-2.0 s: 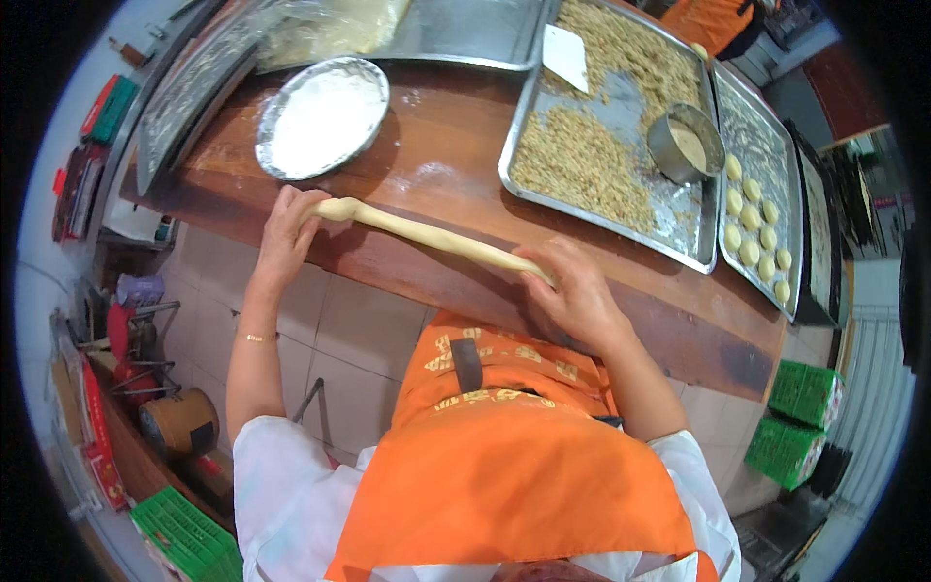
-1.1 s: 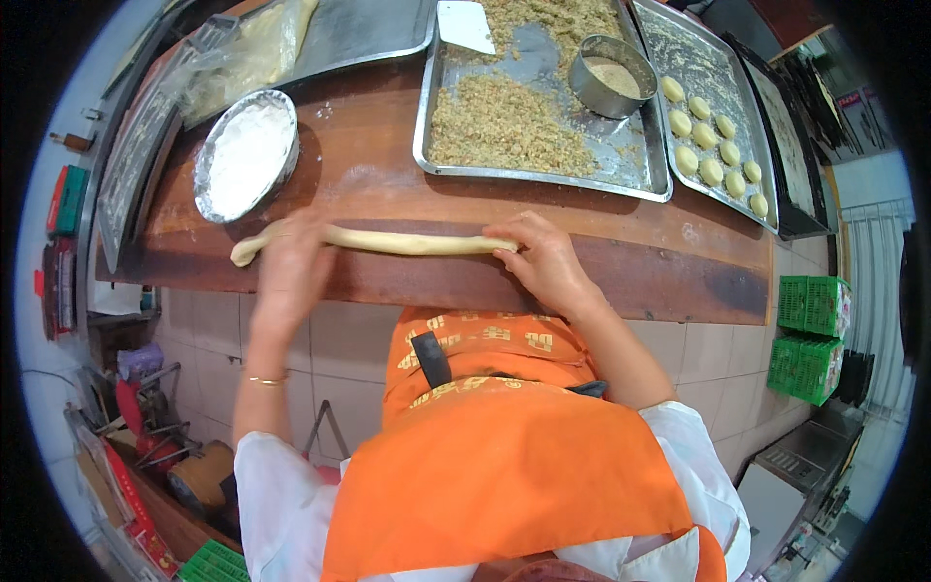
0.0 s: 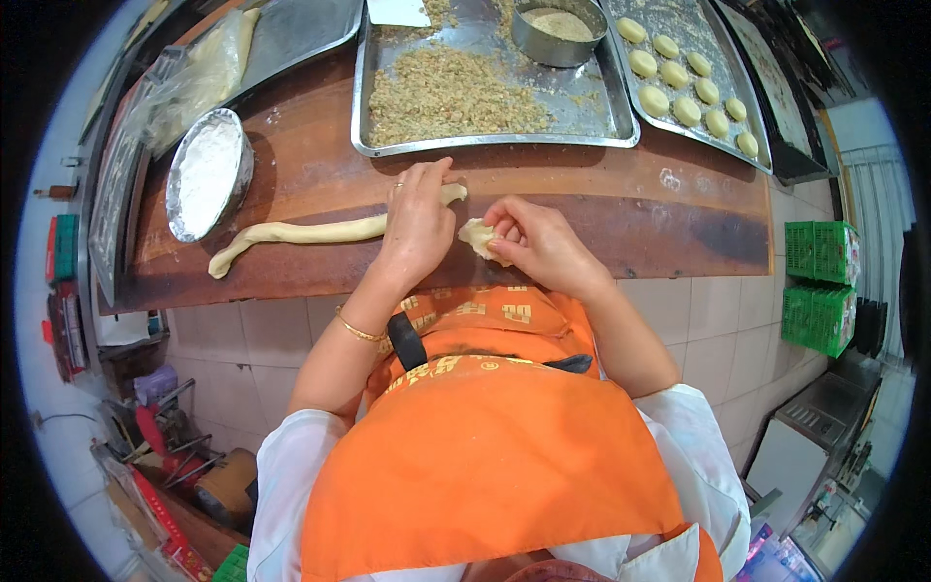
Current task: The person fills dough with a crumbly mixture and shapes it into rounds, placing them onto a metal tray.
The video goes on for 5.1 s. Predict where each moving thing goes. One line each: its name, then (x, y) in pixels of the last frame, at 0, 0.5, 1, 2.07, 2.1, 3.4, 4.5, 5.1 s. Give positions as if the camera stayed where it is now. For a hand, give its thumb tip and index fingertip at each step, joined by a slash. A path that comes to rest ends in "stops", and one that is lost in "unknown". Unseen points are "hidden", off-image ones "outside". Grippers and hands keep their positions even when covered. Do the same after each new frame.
dough piece for a filled round: (480, 237) (509, 264) (503, 259) (504, 249) (506, 246) (419, 183) (411, 166) (439, 123)
left hand: (435, 207)/(450, 161) (547, 226)/(563, 173) (547, 213)/(549, 165) (483, 232)/(496, 218) (485, 231)/(494, 220) (419, 173)/(434, 160) (412, 153)/(425, 141) (414, 88)/(432, 81)
right hand: (492, 244)/(492, 236) (565, 226)/(560, 210) (636, 181)/(633, 162) (584, 227)/(581, 212) (570, 211)/(569, 196) (474, 48)/(460, 63) (483, 26)/(474, 58) (434, 93)/(415, 68)

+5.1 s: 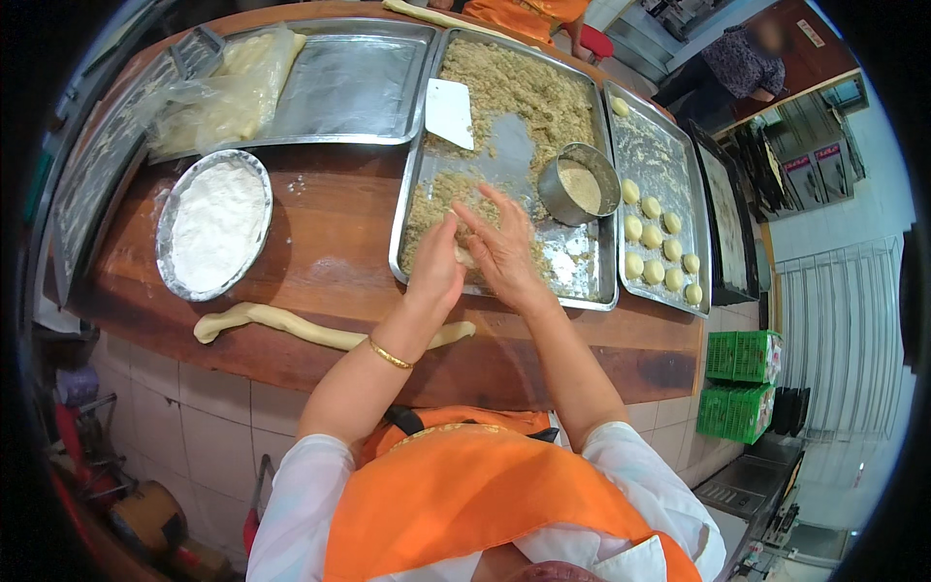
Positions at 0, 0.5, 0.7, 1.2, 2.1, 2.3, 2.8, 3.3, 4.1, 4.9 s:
dough piece for a filled round: (461, 255) (451, 220) (456, 225) (477, 216) (468, 240) (469, 250) (490, 251) (493, 250) (495, 241) (527, 263)
handful of crumbly filling: hidden (471, 231) hidden hidden (469, 239) (472, 247) (485, 248) (499, 250) (495, 235) hidden
left hand: (448, 214)/(464, 211) (453, 221)/(464, 213) (452, 224)/(460, 215) (451, 203)/(484, 209) (450, 216)/(470, 218) (450, 217)/(464, 221) (474, 208)/(493, 216) (472, 219)/(500, 223) (474, 215)/(511, 217) (503, 237)/(534, 226)
right hand: (473, 235)/(466, 207) (467, 244)/(468, 219) (466, 245)/(465, 223) (473, 239)/(474, 224) (515, 215)/(513, 200) (484, 237)/(503, 178) (487, 246)/(486, 198) (498, 251)/(487, 199) (538, 249)/(521, 183) (500, 276)/(505, 228)

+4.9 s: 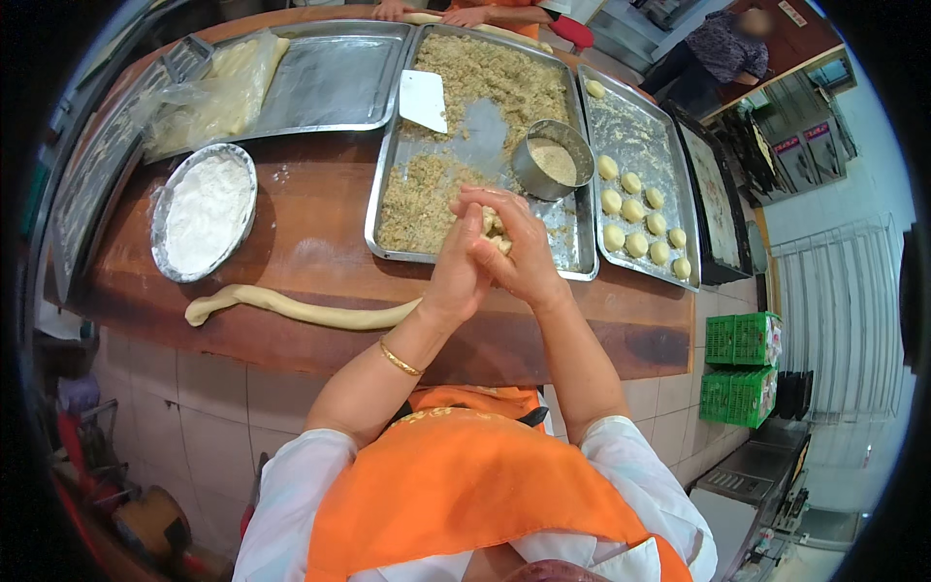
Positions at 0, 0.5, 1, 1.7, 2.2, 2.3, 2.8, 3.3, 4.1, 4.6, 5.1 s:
dough piece for a filled round: (493, 228) (511, 269) (517, 282) (529, 296) (524, 300) (522, 300) (525, 298) (526, 301) (520, 299) (513, 300) (496, 287)
left hand: (467, 204)/(500, 194) (487, 235)/(516, 227) (493, 255)/(524, 259) (500, 273)/(527, 275) (506, 277)/(524, 272) (511, 278)/(531, 272) (516, 299)/(530, 267) (505, 285)/(527, 279) (495, 285)/(522, 284) (512, 285)/(518, 273) (484, 267)/(499, 264)
right hand: (465, 241)/(469, 195) (476, 275)/(481, 217) (492, 279)/(476, 262) (537, 279)/(486, 250) (541, 285)/(488, 258) (537, 283)/(484, 266) (559, 277)/(493, 270) (565, 272)/(488, 263) (556, 260)/(482, 263) (539, 261)/(474, 275) (505, 266)/(510, 266)

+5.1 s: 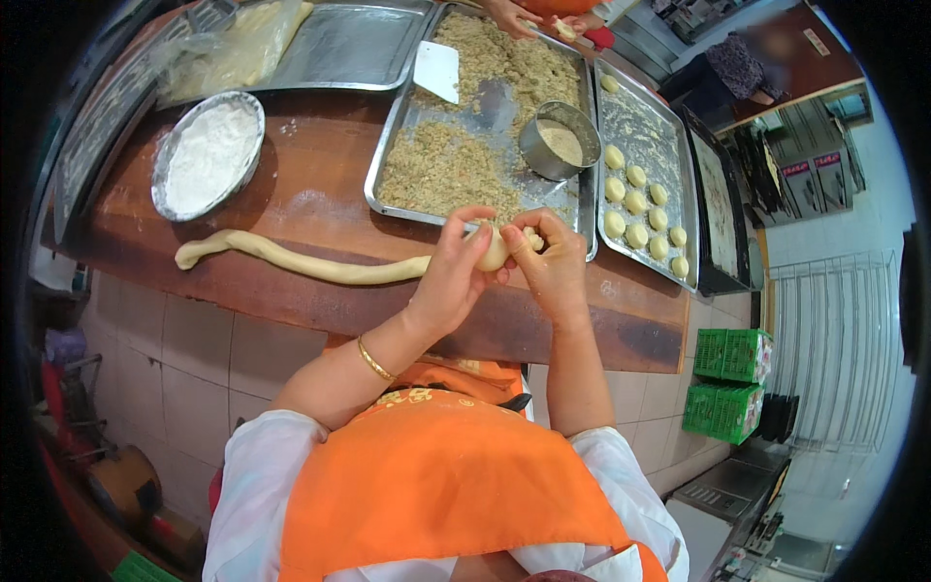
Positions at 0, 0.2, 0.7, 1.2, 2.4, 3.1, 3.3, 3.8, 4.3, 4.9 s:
dough piece for a filled round: (492, 250) (481, 249) (485, 251) (488, 261) (508, 298) (493, 314) (500, 321) (496, 317) (492, 314) (570, 300)
small dough scrap: (534, 239) (517, 236) (528, 247) (526, 273) hidden hidden hidden (570, 298) stops
left hand: (481, 226)/(497, 227) (467, 223)/(487, 226) (459, 214)/(498, 225) (473, 228)/(502, 262) (516, 266)/(528, 272) (495, 331)/(512, 297) (518, 305)/(525, 272) (522, 299)/(541, 264) (492, 324)/(513, 281) (506, 295)/(509, 275)
right hand: (502, 229)/(507, 231) (505, 239)/(511, 232) (513, 253)/(516, 243) (516, 280)/(516, 269) (530, 307)/(530, 301) (536, 318)/(537, 296) (562, 320)/(573, 295) (574, 338)/(578, 322) (558, 337)/(558, 325) (560, 309)/(591, 286)

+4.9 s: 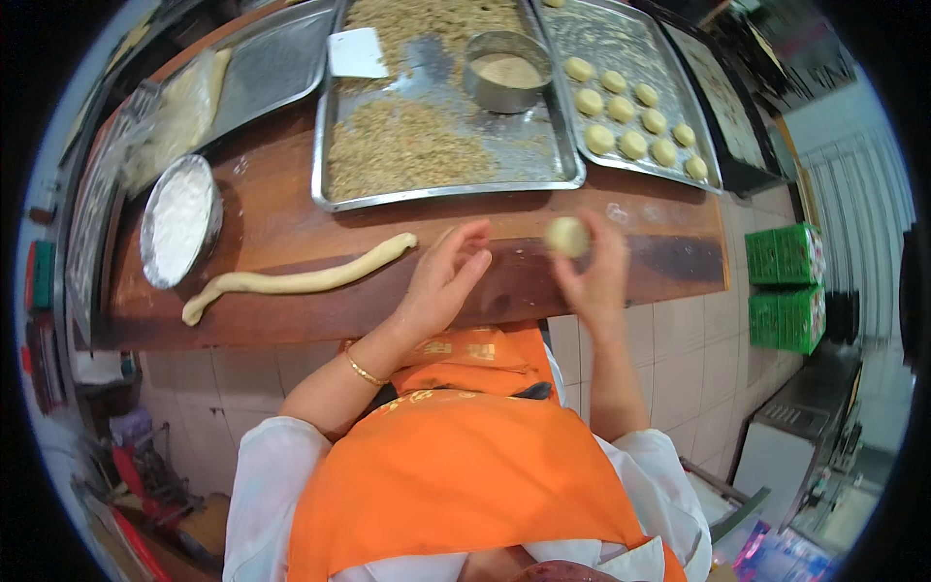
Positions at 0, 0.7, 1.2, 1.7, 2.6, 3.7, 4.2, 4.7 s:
long dough rope: (300, 282) (277, 286) (277, 287) (274, 290) (275, 290) (270, 281) (287, 300) (289, 299)
dough piece for a filled round: (566, 237) (631, 239) stops
dough piece for a wrapper: hidden hidden hidden (385, 276) (403, 293) stops
left hand: (483, 253)/(486, 230) (359, 282)/(359, 262) (368, 282)/(369, 272) (369, 279)/(372, 258) (380, 289)/(381, 274) (198, 315)/(191, 293) (387, 284)/(372, 243) (386, 269)/(383, 256)
right hand: (559, 250)/(585, 215) (372, 279)/(362, 257) (375, 280)/(384, 270) (387, 267)/(368, 275) (552, 249)/(551, 232) (359, 272)/(355, 252) (389, 266)/(399, 249) (399, 266)/(392, 244)

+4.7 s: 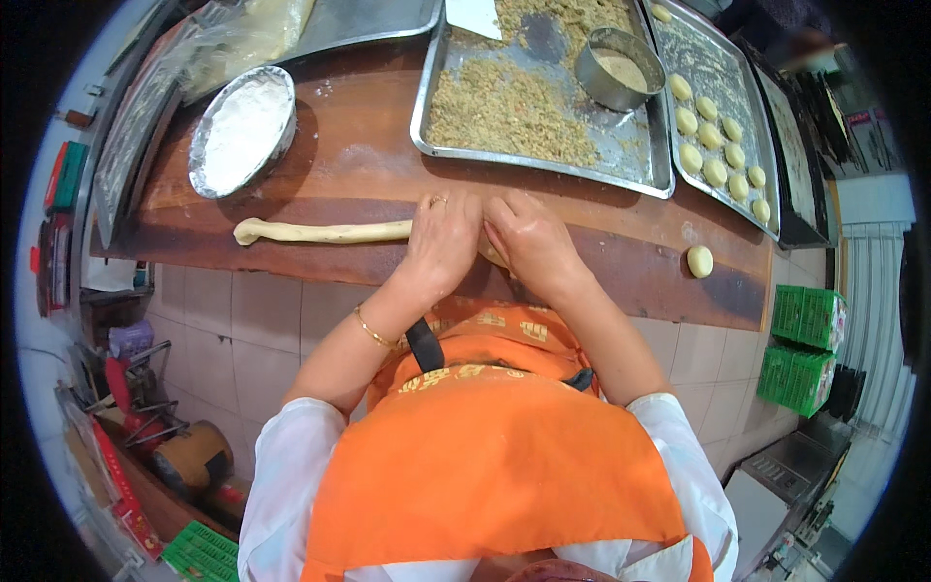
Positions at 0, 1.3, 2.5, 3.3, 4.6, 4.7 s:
dough piece for a wrapper: (495, 256) (528, 275) (537, 273) (503, 223) (463, 204) (464, 209)
left hand: (468, 226)/(471, 213) (551, 252)/(578, 207) (551, 244)/(566, 204) (492, 220)/(499, 215) (452, 205)/(459, 203) (452, 208)/(458, 205)
right hand: (488, 227)/(489, 203) (593, 235)/(591, 223) (594, 214)/(595, 203) (569, 153)/(568, 153) (470, 149)/(449, 147) (475, 150)/(456, 149)

